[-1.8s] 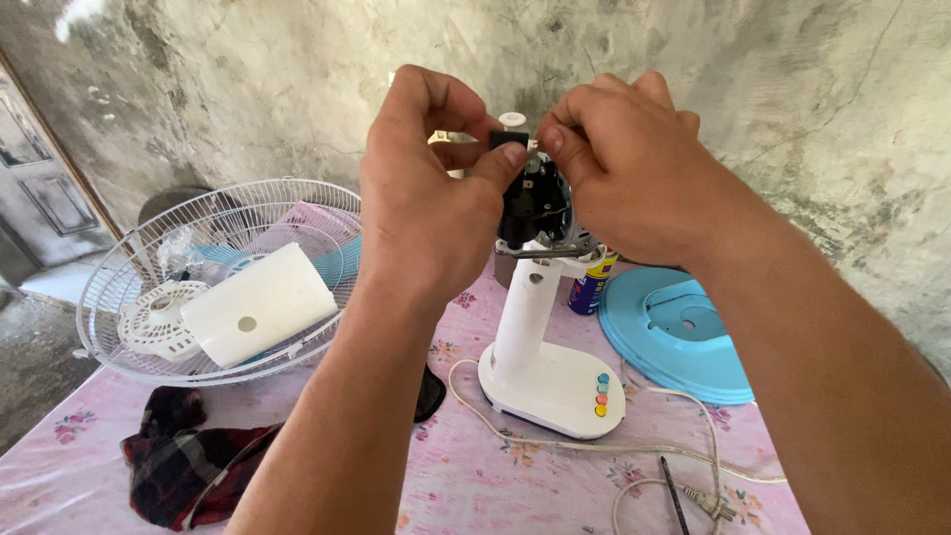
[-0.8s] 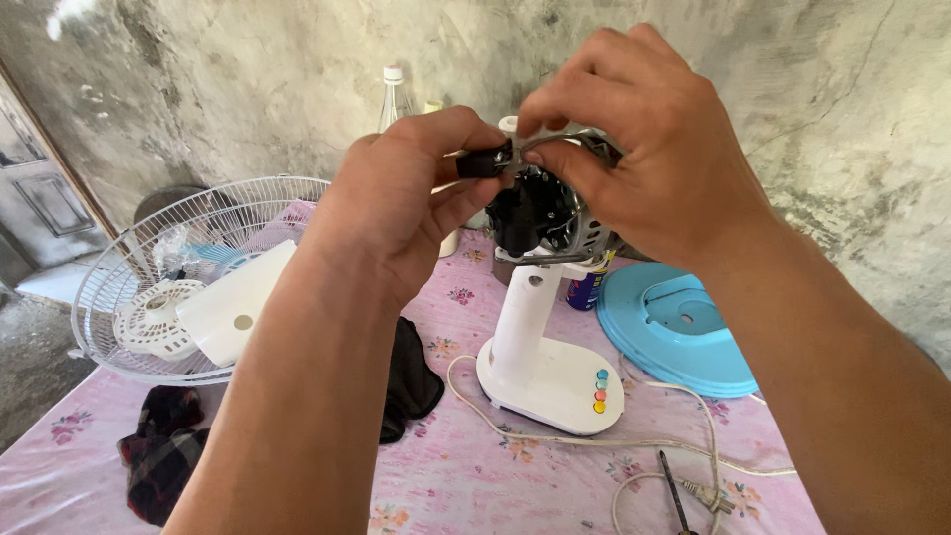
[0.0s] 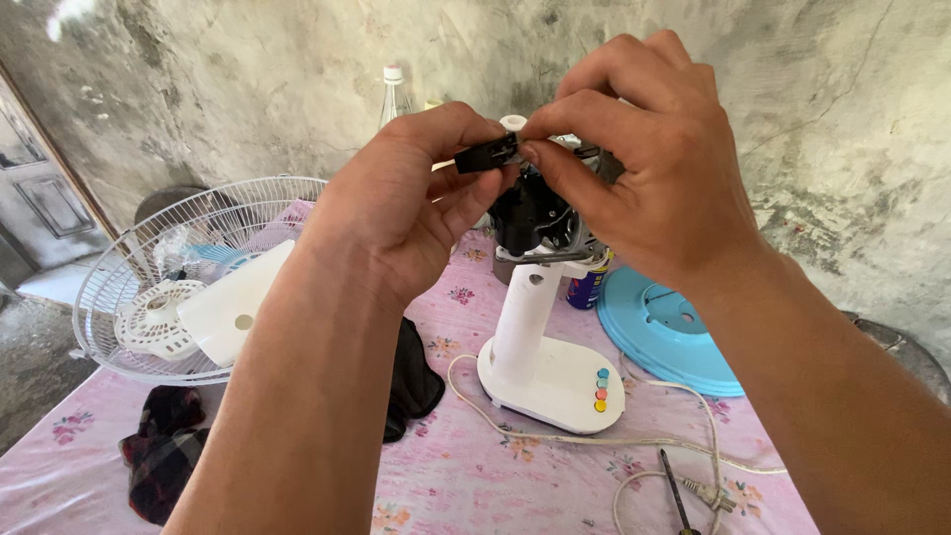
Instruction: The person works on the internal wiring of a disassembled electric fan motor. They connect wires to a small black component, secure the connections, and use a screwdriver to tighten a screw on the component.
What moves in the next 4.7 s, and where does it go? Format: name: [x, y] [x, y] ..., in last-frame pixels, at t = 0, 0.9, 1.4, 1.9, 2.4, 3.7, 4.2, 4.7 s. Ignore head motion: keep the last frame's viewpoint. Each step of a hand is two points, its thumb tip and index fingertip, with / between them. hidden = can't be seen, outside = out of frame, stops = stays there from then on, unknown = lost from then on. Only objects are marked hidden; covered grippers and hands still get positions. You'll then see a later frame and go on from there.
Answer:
small black capacitor: [484, 156] [505, 165] [492, 163] [508, 163] [517, 137] [496, 147] [513, 159] [514, 158]
thin gray motor wire: [538, 143] [531, 144] [528, 145] [557, 132] [568, 131] [534, 124] [532, 130] [544, 129]
left hand: [476, 120]/[486, 134] [500, 154]/[463, 128] [473, 131]/[453, 128] [508, 141]/[456, 119] [528, 144]/[468, 109] [493, 123]/[442, 113] [510, 135]/[449, 139] [513, 138]/[448, 122]
right hand: [536, 154]/[536, 137] [539, 137]/[530, 142] [555, 137]/[538, 140] [557, 155]/[561, 135] [558, 136]/[560, 133] [558, 132]/[551, 110] [562, 136]/[544, 141] [560, 131]/[557, 142]

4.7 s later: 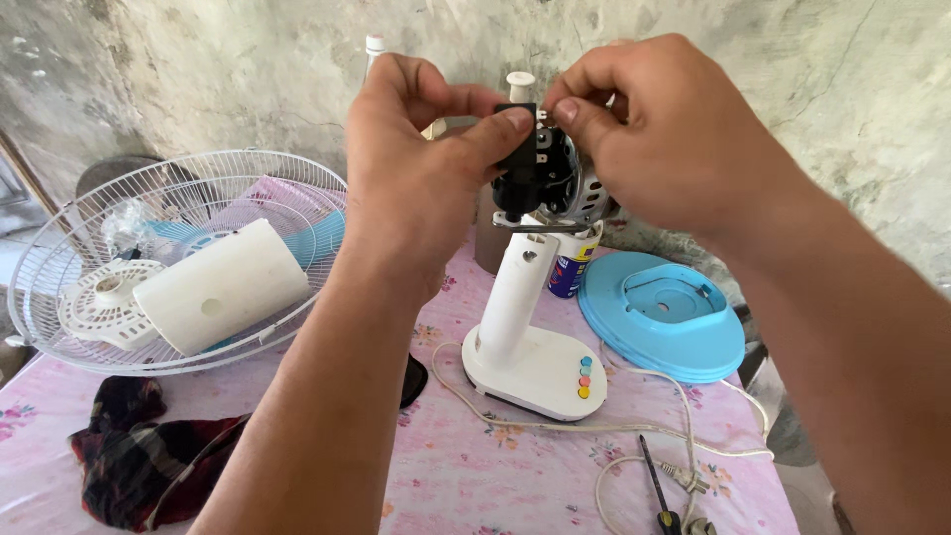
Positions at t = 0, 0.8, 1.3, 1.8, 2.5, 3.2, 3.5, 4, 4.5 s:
small black capacitor: [517, 140] [512, 142] [496, 137] [503, 146] [487, 138] [485, 142] [485, 143] [487, 144] [502, 147]
thin gray motor wire: [549, 110] [563, 109] [541, 124] [545, 130] [533, 131] [552, 134] [555, 135] [549, 142] [544, 148]
left hand: [516, 118]/[449, 98] [510, 102]/[472, 101] [487, 99]/[491, 116] [492, 108]/[499, 118] [479, 100]/[494, 129] [488, 107]/[479, 123] [492, 102]/[480, 121] [488, 103]/[477, 120] [499, 118]/[495, 143]
right hand: [563, 114]/[558, 125] [548, 140]/[552, 119] [559, 129]/[553, 129] [546, 130]/[546, 117] [545, 141]/[554, 133] [538, 143]/[544, 127] [540, 141]/[550, 130] [544, 149]/[549, 137] [562, 152]/[559, 147]

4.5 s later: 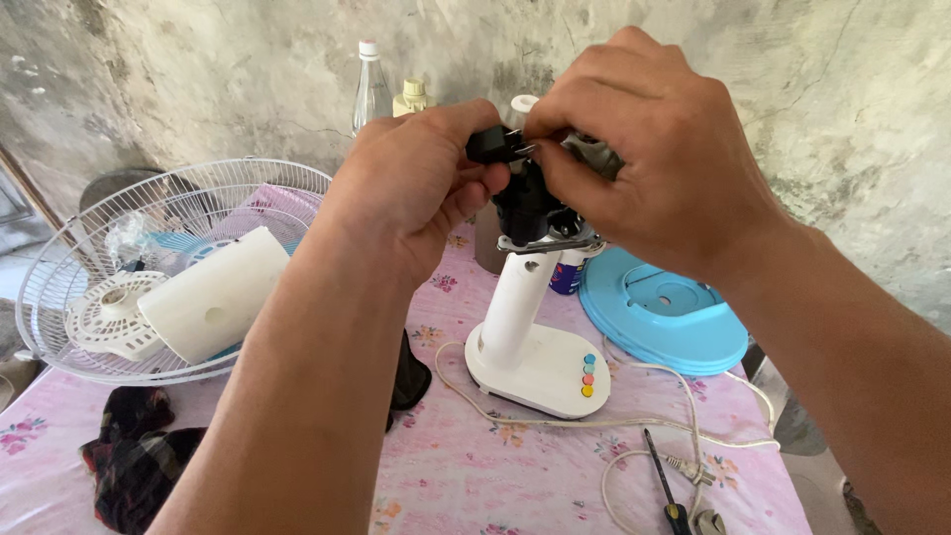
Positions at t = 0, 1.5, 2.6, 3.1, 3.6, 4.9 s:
small black capacitor: [495, 144] [528, 215] [540, 240] stops
fan motor on white stand: [550, 193] [558, 177] [498, 193] [509, 192] [504, 183] [520, 174]
thin gray motor wire: [536, 144] [545, 156] [552, 195] stops
left hand: [490, 116]/[488, 140] [499, 164]/[512, 148] [486, 144]/[478, 139] [501, 120]/[511, 159] [482, 149]/[470, 144] [505, 123]/[499, 140]
right hand: [554, 148]/[551, 143] [551, 190]/[547, 162] [542, 151]/[531, 133] [540, 149]/[539, 124] [537, 139]/[531, 141] [527, 144]/[528, 127]

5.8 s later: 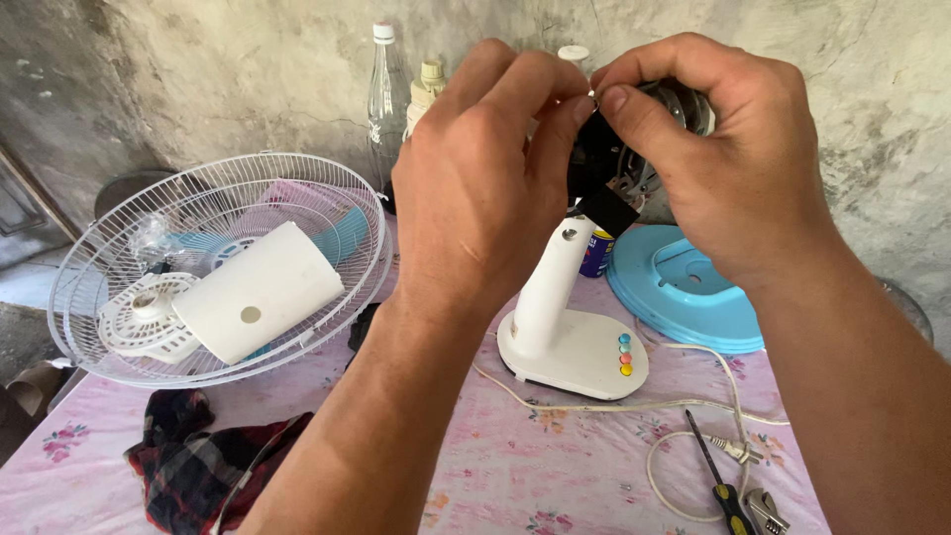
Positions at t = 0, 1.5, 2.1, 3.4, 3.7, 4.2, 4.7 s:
fan motor on white stand: [617, 146] [614, 150] [622, 148] [621, 152] [638, 161] [667, 159] [693, 156]
thin gray motor wire: [593, 95] [595, 96] [602, 91] [596, 92] [632, 83] [716, 139] [738, 131]
left hand: [578, 99]/[569, 91] [542, 113]/[539, 144] [586, 129]/[568, 119] [572, 122]/[575, 162] [645, 109]/[642, 122] [709, 138]/[735, 124] [706, 108]/[716, 114]
right hand: [609, 94]/[604, 87] [621, 106]/[617, 95] [636, 92]/[618, 88] [618, 119]/[614, 102] [651, 90]/[664, 72] [727, 140]/[715, 123] [801, 128]/[752, 189]

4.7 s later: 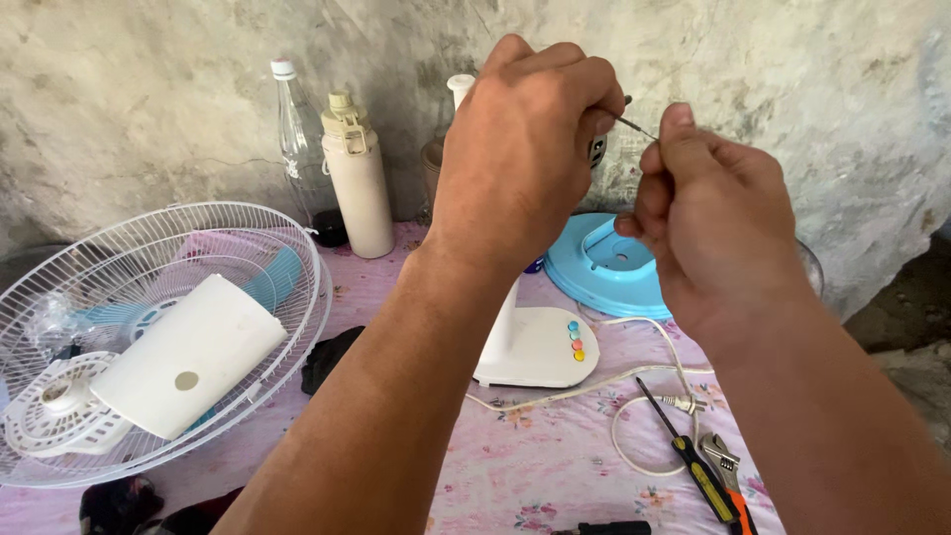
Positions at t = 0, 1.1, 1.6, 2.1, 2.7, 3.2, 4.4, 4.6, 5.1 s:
fan motor on white stand: [596, 149] [597, 120] [602, 108] [593, 117] [595, 116] [597, 119] [601, 117] stops
left hand: [597, 106]/[607, 110] [607, 127]/[604, 129] [597, 122]/[595, 123] [590, 113]/[587, 127] [597, 112]/[587, 122] [598, 109]/[587, 115] [611, 117]/[600, 118] [597, 116]/[591, 121] [605, 129]/[597, 128]
right hand: [675, 111]/[649, 169] [642, 125]/[630, 121] [624, 122]/[624, 151] [637, 125]/[646, 121] [644, 132]/[665, 101] [644, 119]/[626, 130] [632, 118]/[644, 136] [645, 117]/[638, 145] [639, 128]/[628, 164]

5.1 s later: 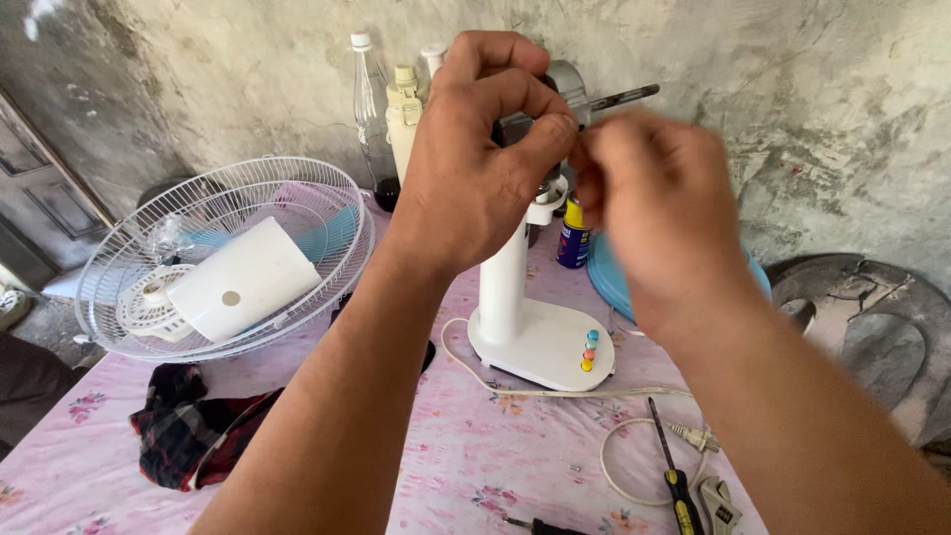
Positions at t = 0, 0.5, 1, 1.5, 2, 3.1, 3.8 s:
small black capacitor: hidden hidden [494, 192] [491, 192] [476, 147] [477, 138] [481, 136]
fan motor on white stand: [553, 113] [516, 112] [518, 115] [504, 119] [514, 115] stops
thin gray motor wire: hidden [559, 73] [523, 81] [534, 87] [544, 80] stops
left hand: [557, 122]/[558, 121] [546, 141]/[540, 70] [459, 120]/[469, 67] [483, 163]/[497, 189] [461, 139]/[475, 139] [462, 130]/[480, 126] [462, 127]/[480, 126]
right hand: [603, 126]/[584, 163] [578, 95]/[562, 112] [536, 117]/[525, 114] [541, 122]/[533, 121] [550, 108]/[540, 107] [548, 100]/[536, 110] [547, 95]/[538, 106]

